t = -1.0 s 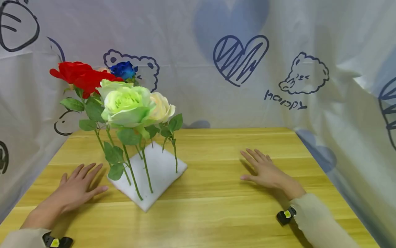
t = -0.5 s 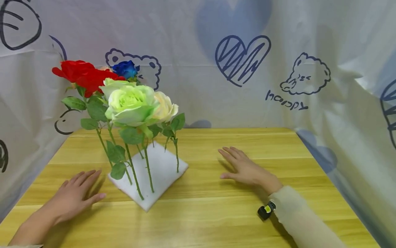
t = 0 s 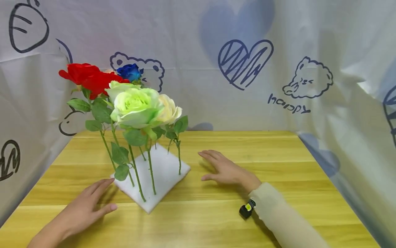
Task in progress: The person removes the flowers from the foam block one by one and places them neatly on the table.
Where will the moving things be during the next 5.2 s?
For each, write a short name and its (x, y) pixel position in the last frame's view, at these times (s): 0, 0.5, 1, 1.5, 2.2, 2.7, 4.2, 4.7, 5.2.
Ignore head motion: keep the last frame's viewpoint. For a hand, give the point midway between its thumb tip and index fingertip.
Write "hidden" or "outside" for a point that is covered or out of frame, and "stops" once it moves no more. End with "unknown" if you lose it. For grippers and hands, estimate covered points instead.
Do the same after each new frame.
white foam block: (153, 176) (153, 176) (153, 176) (153, 177) (156, 176) (161, 176) (175, 181) (178, 179) (178, 178)
cream rose: (170, 124) (170, 124) (170, 124) (170, 124) (171, 127) (172, 131) (179, 141) stops
blue rose: (131, 75) (131, 75) (131, 75) (131, 75) (138, 76) (150, 78) (195, 86) (204, 86) (205, 87)
left hand: (120, 187) (129, 191) (137, 193) (141, 193) (146, 193) (152, 192) (157, 194) (159, 189) (158, 187)
right hand: (199, 163) (183, 164) (175, 164) (173, 170) (176, 172) (181, 175) (198, 187) stops

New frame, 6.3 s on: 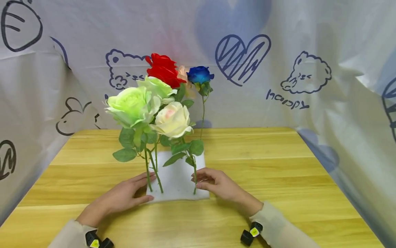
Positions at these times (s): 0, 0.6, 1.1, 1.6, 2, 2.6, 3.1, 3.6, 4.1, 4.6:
cream rose: (178, 136) (178, 136) (176, 137) (182, 136) (188, 134) (194, 130) (202, 131) (212, 130) (210, 127) (239, 121)
right hand: (193, 178) (192, 181) (192, 183) (193, 182) (194, 181) (196, 179) (197, 177) (198, 175) (199, 173) (208, 165)

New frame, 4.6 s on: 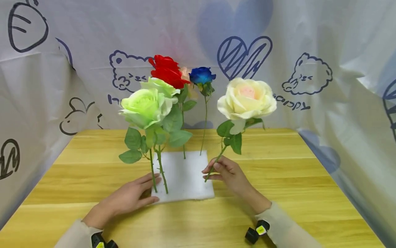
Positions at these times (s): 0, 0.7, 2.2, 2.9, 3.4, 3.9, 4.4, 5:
cream rose: (241, 121) (277, 98) (276, 116) (240, 133) (222, 144) (215, 149) (213, 151) (212, 152)
right hand: (210, 165) (239, 152) (265, 163) (239, 175) (225, 177) (219, 179) (214, 181) (213, 183)

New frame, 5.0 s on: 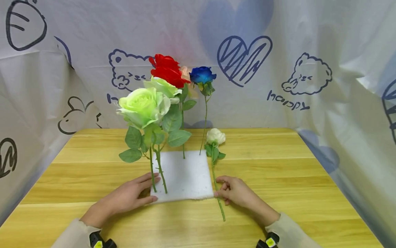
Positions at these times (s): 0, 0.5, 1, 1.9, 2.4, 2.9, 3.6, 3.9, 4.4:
cream rose: (214, 153) (213, 153) (212, 140) stops
right hand: (212, 183) (212, 184) (214, 172) (207, 148) (205, 143) (201, 142) stops

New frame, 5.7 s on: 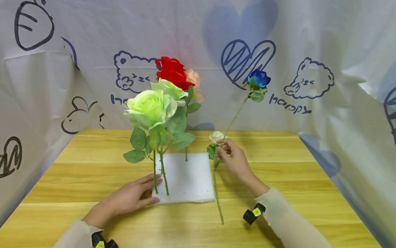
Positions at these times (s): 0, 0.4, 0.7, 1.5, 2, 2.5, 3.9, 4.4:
blue rose: (256, 88) (260, 93) (255, 95) (249, 110) (249, 121) (243, 135) (226, 151) (227, 152)
right hand: (214, 145) (219, 149) (224, 154) (232, 171) (234, 180) (231, 191) (222, 199) (221, 200)

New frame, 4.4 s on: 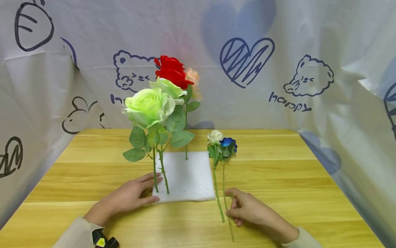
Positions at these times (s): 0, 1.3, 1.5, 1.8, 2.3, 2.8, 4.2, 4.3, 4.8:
white foam block: (183, 176) (183, 176) (183, 176) (181, 174) (182, 168) stops
right hand: (221, 198) (204, 183) (194, 183) (184, 181) (173, 180) (169, 181) (165, 185) stops

